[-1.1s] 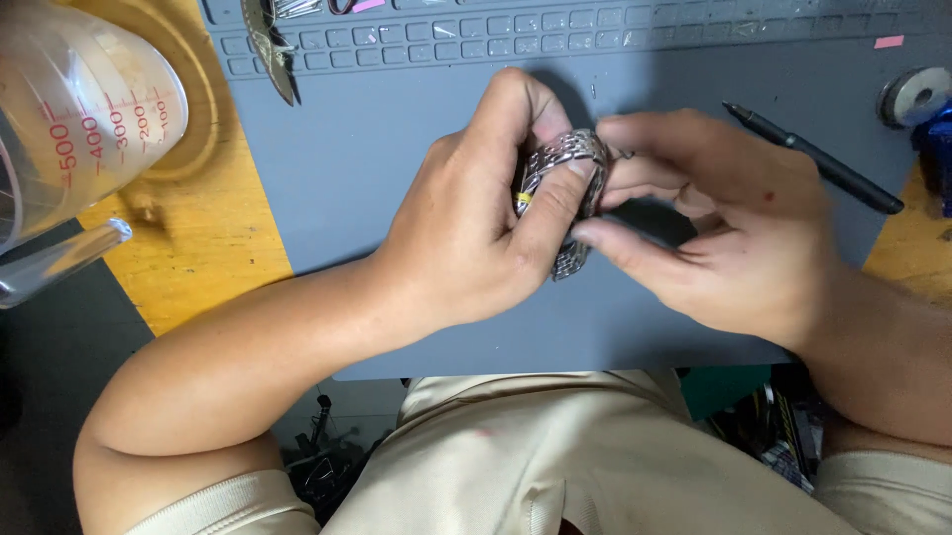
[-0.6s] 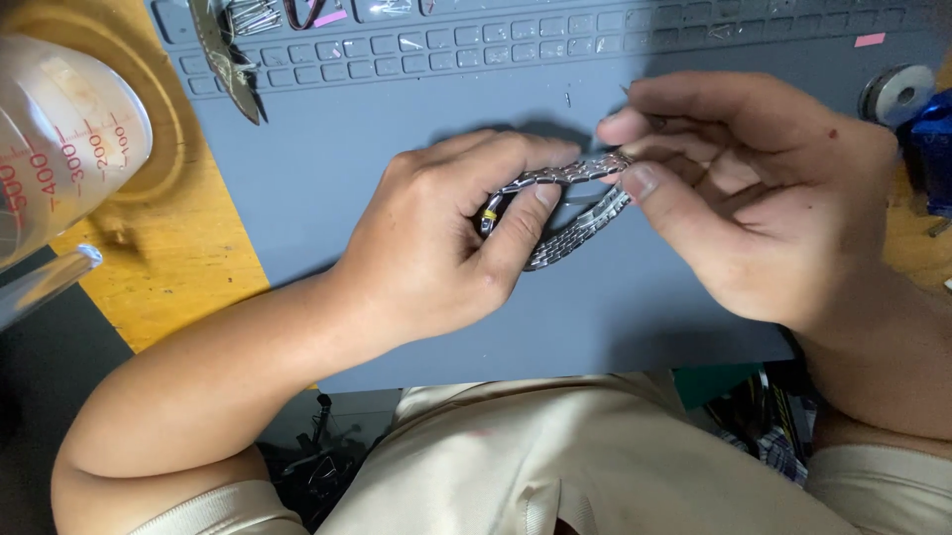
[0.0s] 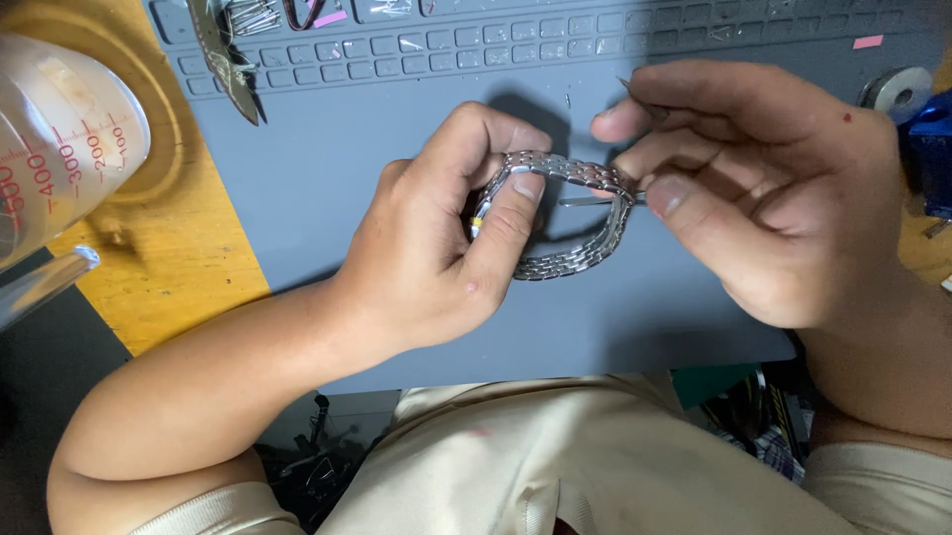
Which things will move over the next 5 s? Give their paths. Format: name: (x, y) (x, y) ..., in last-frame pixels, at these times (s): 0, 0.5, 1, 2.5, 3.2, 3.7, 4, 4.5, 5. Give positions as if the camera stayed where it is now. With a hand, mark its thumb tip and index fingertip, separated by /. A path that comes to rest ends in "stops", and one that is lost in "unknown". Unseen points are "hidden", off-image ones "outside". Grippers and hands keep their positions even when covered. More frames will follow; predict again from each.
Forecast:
silver metal-band wristwatch: (552, 214) (572, 191) (563, 235) (568, 208) (576, 235) (561, 219) (559, 223) stops
small metal pin punch: (644, 106) (661, 70) (617, 120) (673, 267) hidden hidden hidden hidden hidden
left hand: (530, 175)/(533, 167) (569, 194)/(592, 140) (563, 200)/(555, 186) (544, 249)/(591, 258) (575, 221)/(581, 187) (556, 179)/(549, 163) (559, 175)/(549, 166) (555, 179)/(558, 165) (561, 180)/(550, 170)
right hand: (649, 180)/(646, 84) (627, 222)/(670, 36) (643, 212)/(606, 98) (688, 295)/(691, 298) (619, 205)/(626, 183) (606, 175)/(592, 177) (588, 175)/(582, 170) (589, 160)/(600, 156) (585, 164)/(592, 178)

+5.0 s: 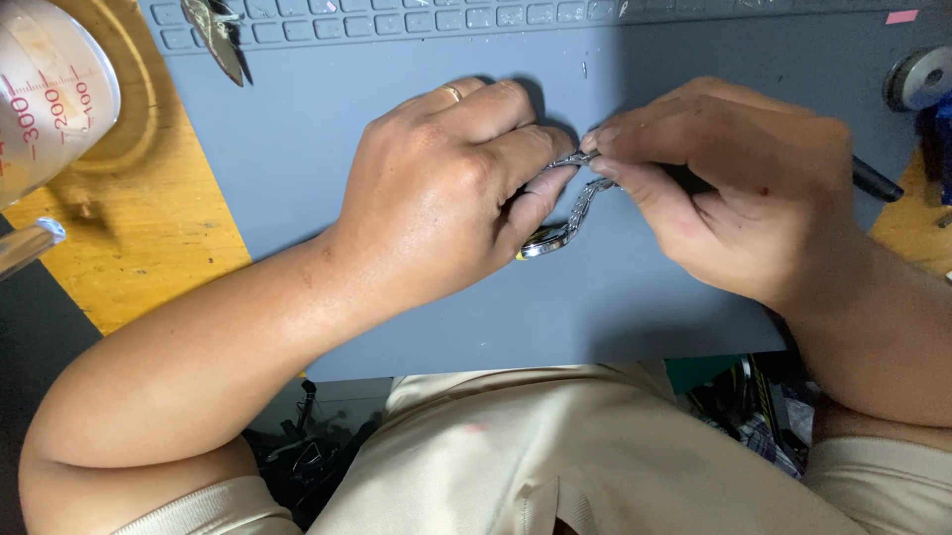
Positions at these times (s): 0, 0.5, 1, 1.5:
left hand: (572, 162)/(560, 151) (566, 160)/(553, 161) (564, 162)/(525, 179) (568, 171)/(526, 181)
right hand: (598, 145)/(606, 160) (612, 158)/(595, 161) (613, 158)/(582, 164) (600, 161)/(588, 175)

